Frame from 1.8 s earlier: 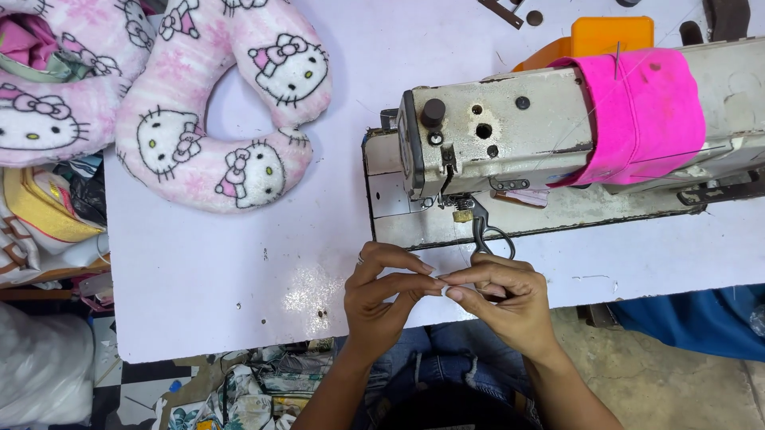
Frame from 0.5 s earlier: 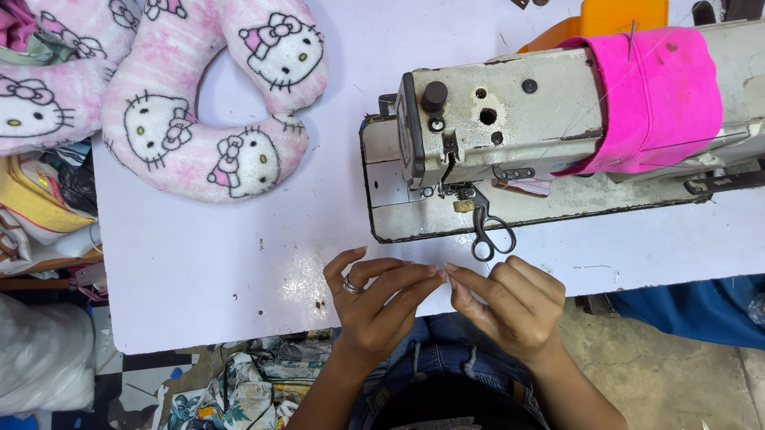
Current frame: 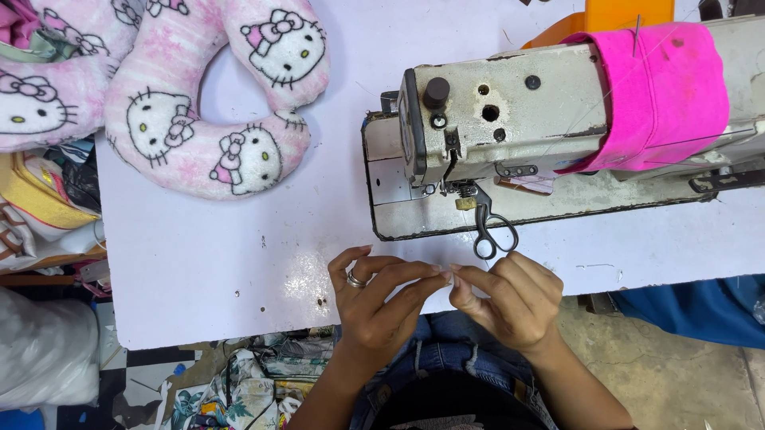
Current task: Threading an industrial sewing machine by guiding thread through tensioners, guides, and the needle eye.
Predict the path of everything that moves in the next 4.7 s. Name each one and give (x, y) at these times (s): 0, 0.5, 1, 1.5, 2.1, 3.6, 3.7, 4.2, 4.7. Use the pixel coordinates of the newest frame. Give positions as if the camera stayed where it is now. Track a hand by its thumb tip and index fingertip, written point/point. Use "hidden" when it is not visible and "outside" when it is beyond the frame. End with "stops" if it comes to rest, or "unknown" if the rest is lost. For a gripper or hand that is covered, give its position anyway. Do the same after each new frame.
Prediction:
thin white sewing thread: (449, 274) (452, 281) (441, 280) (450, 252) (442, 190) (425, 241) (417, 273) (414, 255) (433, 221)
left hand: (434, 270)/(447, 276) (435, 275)/(445, 278) (432, 278)/(435, 276) (442, 257)/(440, 250) (425, 205)/(426, 189) (414, 252)/(412, 247) (406, 288)/(405, 278) (416, 238)/(430, 220) (420, 243)/(428, 241)
right hand: (453, 272)/(461, 266) (457, 283)/(472, 274) (442, 290)/(432, 272) (459, 243)/(457, 247) (461, 187)/(459, 188) (435, 224)/(438, 208) (424, 257)/(412, 248) (404, 312)/(389, 307) (454, 190)/(462, 195)

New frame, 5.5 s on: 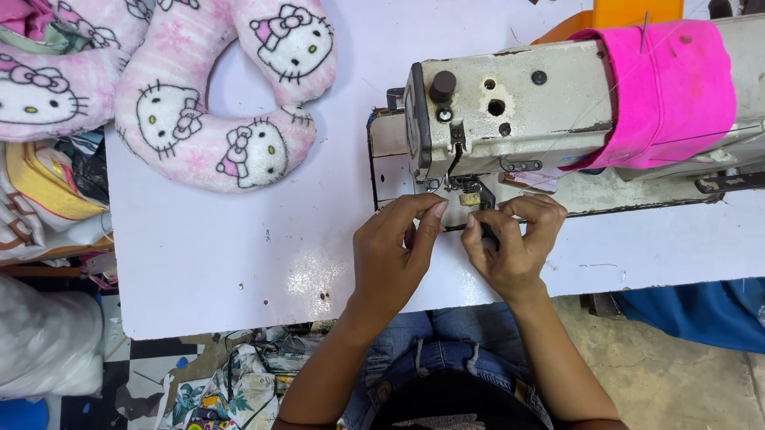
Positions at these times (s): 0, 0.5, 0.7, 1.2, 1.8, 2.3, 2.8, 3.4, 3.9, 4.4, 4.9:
thin white sewing thread: (455, 207) (460, 199) (465, 197) (439, 208) (418, 202) (412, 207) (419, 219) (470, 330) (547, 296) (442, 276) (459, 272)
left hand: (440, 208)/(445, 202) (444, 207)/(451, 200) (445, 203)/(453, 198) (411, 197)/(424, 208) (399, 187)/(409, 199) (404, 209)/(416, 216) (408, 239)/(415, 245) (469, 361)/(479, 352) (438, 305)/(446, 311) (406, 240)/(406, 238) (435, 346)/(446, 354)
right hand: (474, 215)/(484, 216) (476, 199)/(477, 200) (486, 196)/(485, 199) (457, 215)/(453, 213) (421, 247)/(426, 222) (420, 220)/(424, 194) (429, 212)/(416, 211) (472, 358)/(467, 379) (673, 307)/(679, 312) (515, 293)/(532, 311) (490, 244)/(502, 215)

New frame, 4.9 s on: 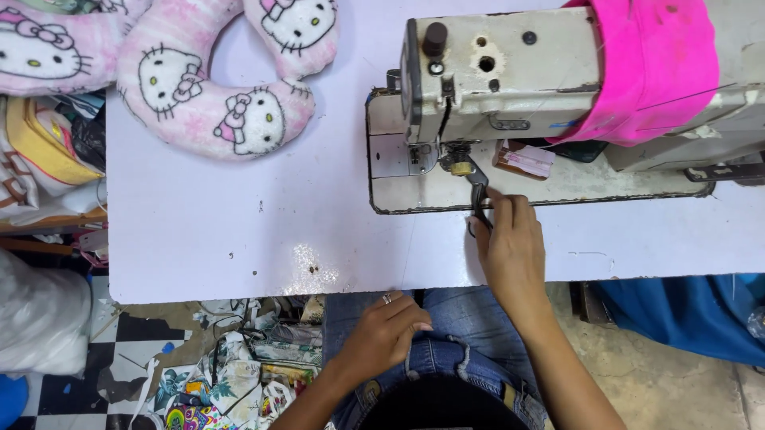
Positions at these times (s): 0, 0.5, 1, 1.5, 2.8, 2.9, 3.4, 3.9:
black metal scissors: (479, 189) (496, 214) (475, 310) (535, 253) (477, 190) stops
thin white sewing thread: (445, 245) (428, 263) (423, 243) hidden (480, 246) (475, 235) (383, 150) (393, 148)
left hand: (417, 317)/(427, 324) (412, 333)/(414, 335) (422, 365)/(422, 370) (427, 316)/(442, 312) (463, 247)/(462, 243) (445, 225)/(440, 226) (376, 154)/(376, 152) (390, 153)/(390, 148)
right hand: (476, 218)/(489, 189) (499, 270)/(499, 217) (481, 390)/(487, 325) (531, 308)/(540, 257) (501, 248)/(492, 247) (512, 239)/(506, 238) (445, 248)/(440, 241) (464, 225)/(465, 220)

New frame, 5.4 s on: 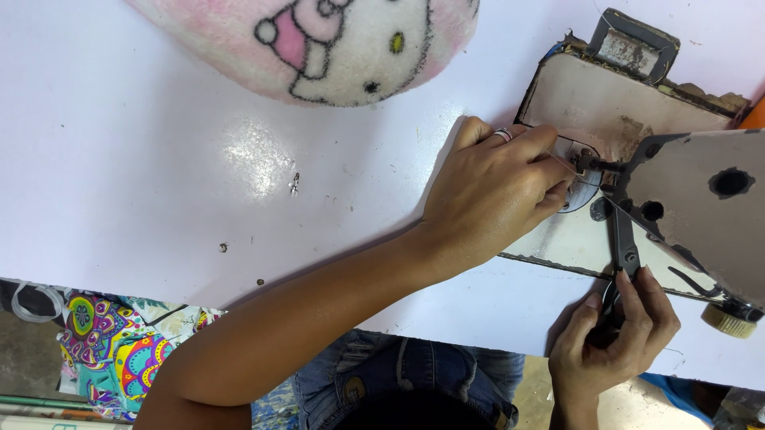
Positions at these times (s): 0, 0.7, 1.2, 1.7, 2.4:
thin white sewing thread: (581, 177) (581, 177) (586, 189) (586, 189) (603, 234)
left hand: (554, 174)/(559, 187) (554, 170)/(559, 188) (575, 183)/(571, 187) (577, 180)/(578, 180) (589, 210)/(599, 222)
right hand: (605, 298)/(624, 275) (604, 297)/(620, 275) (592, 208)/(605, 200) (589, 199)/(601, 193) (576, 286)/(575, 284)

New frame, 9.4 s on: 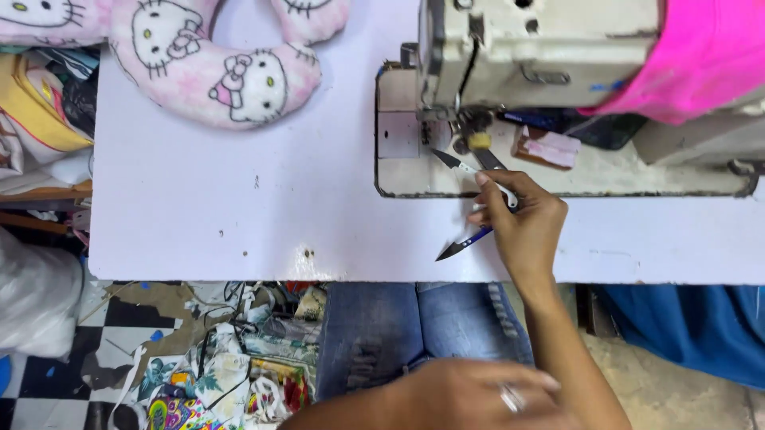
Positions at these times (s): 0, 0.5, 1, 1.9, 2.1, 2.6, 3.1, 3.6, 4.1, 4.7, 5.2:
blue and white thread snips: (490, 203) (471, 178) (460, 178) (455, 173) (457, 170) (458, 171) (459, 171) (464, 174) (486, 189) (452, 170) (459, 185)
left hand: (544, 387)/(556, 391) (351, 214)/(350, 206) (344, 212)/(345, 205) (348, 214)/(349, 206) (348, 214)/(349, 207) (348, 213)/(351, 207) (348, 212)/(351, 206) (349, 213)/(351, 206) (348, 211)/(350, 206) (342, 213)/(344, 205) (330, 215)/(335, 211)
right hand: (483, 177)/(483, 174) (458, 155)/(458, 149) (456, 152)/(457, 155) (451, 145)/(452, 152) (454, 143)/(454, 151) (456, 143)/(455, 152) (456, 143)/(454, 152) (461, 143)/(466, 159) (475, 158)/(478, 167) (449, 139)/(447, 153) (453, 150)/(452, 159)

